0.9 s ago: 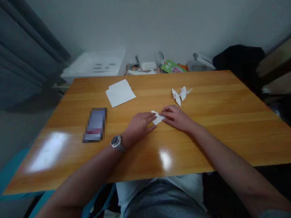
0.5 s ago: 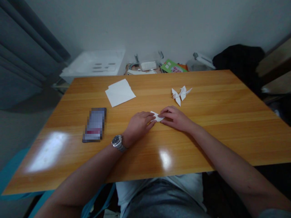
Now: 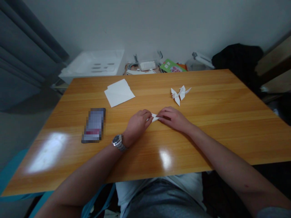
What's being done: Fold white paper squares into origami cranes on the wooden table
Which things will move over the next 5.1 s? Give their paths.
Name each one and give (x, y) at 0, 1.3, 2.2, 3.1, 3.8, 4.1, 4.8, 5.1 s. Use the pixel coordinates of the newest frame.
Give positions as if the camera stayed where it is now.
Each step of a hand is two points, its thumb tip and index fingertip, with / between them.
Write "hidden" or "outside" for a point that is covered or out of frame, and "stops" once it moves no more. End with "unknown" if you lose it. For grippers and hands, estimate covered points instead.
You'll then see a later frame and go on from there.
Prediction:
left hand: (153, 118)/(152, 118) (152, 120)/(154, 118) (156, 130)/(160, 122) (158, 132)/(162, 124) stops
right hand: (159, 119)/(157, 119) (159, 117)/(158, 117) (161, 113)/(160, 112) (162, 111)/(163, 111) (165, 111)/(163, 112) (165, 115)/(161, 115) stops

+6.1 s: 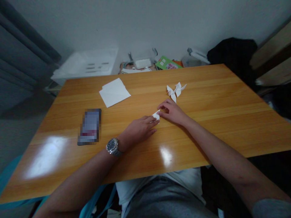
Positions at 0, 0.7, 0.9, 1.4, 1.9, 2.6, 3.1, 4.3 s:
partly folded white origami paper: (156, 116) (157, 116) (157, 115) (157, 116) (157, 116) (157, 118) (155, 119) (151, 121)
left hand: (155, 130)/(159, 122) (157, 130)/(160, 122) (157, 130)/(160, 122) (157, 130)/(160, 121) (157, 131)/(160, 121) (157, 130)/(159, 123) (153, 124)/(156, 120) (151, 117)/(151, 117)
right hand: (158, 112)/(158, 110) (160, 108)/(161, 106) (160, 108)/(161, 107) (160, 111)/(160, 111) (160, 111)/(160, 111) (161, 117)/(161, 113) (159, 119)/(160, 117) (156, 115)/(157, 117)

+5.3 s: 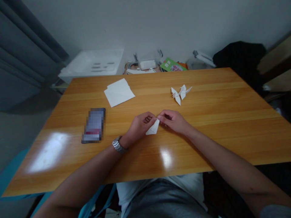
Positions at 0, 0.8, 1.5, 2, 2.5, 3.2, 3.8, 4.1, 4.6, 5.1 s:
partly folded white origami paper: (154, 127) (154, 127) (153, 118) (154, 109) (153, 114) (157, 120) (155, 120) (155, 120) (156, 117) (158, 112)
left hand: (157, 119)/(155, 121) (157, 118)/(156, 121) (152, 113)/(151, 114) (153, 114)/(150, 111) (153, 114)/(151, 114) (157, 119)/(155, 118) (156, 118)/(154, 118) (157, 118)/(154, 119) (155, 116)/(153, 116) (156, 117)/(156, 113)
right hand: (157, 118)/(159, 121) (158, 117)/(160, 120) (160, 114)/(163, 118) (163, 111)/(167, 116) (158, 119)/(160, 123) (158, 116)/(161, 120) (159, 116)/(160, 120) (160, 115)/(162, 121) (161, 113)/(162, 111) (156, 121)/(155, 113)

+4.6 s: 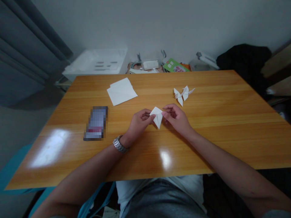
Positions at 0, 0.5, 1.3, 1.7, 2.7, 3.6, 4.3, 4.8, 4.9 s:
right hand: (162, 113)/(164, 111) (157, 121)/(157, 113) (160, 116)/(161, 117) (160, 116)/(162, 116) (161, 116)/(162, 117) (162, 116)/(160, 116) (160, 117)/(159, 117) stops

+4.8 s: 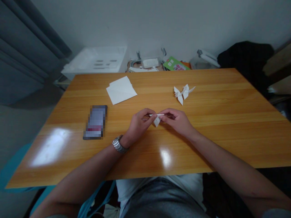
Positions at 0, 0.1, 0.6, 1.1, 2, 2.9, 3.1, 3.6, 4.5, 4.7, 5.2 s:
left hand: (157, 116)/(156, 117) (157, 115)/(155, 116) (157, 117)/(156, 117) (157, 114)/(156, 117) (157, 116)/(156, 118) (157, 116)/(156, 118) (156, 116)/(155, 118) (156, 114)/(153, 117) (155, 118)/(153, 114) (158, 124)/(161, 121) (159, 130)/(163, 124)
right hand: (159, 117)/(158, 116) (160, 117)/(159, 116) (158, 117)/(159, 119) (161, 116)/(162, 119) (160, 117)/(161, 120) (161, 116)/(161, 121) (161, 116)/(161, 121) (162, 115)/(161, 119) (162, 115)/(162, 114) (162, 115)/(162, 116) (165, 113)/(164, 115)

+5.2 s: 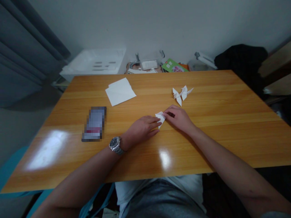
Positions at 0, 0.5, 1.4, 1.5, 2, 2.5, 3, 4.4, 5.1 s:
left hand: (159, 131)/(163, 125) (160, 131)/(164, 125) (159, 126)/(158, 116) (158, 126)/(158, 116) (158, 125)/(158, 116) (160, 126)/(158, 115) (160, 125)/(159, 116) (155, 125)/(157, 123) (156, 128)/(156, 125)
right hand: (164, 114)/(163, 117) (164, 113)/(164, 112) (161, 115)/(160, 116) (161, 115)/(160, 117) (162, 116)/(165, 119) (162, 120)/(163, 119) (162, 121)/(158, 118) (161, 129)/(159, 125) (162, 128)/(159, 125)

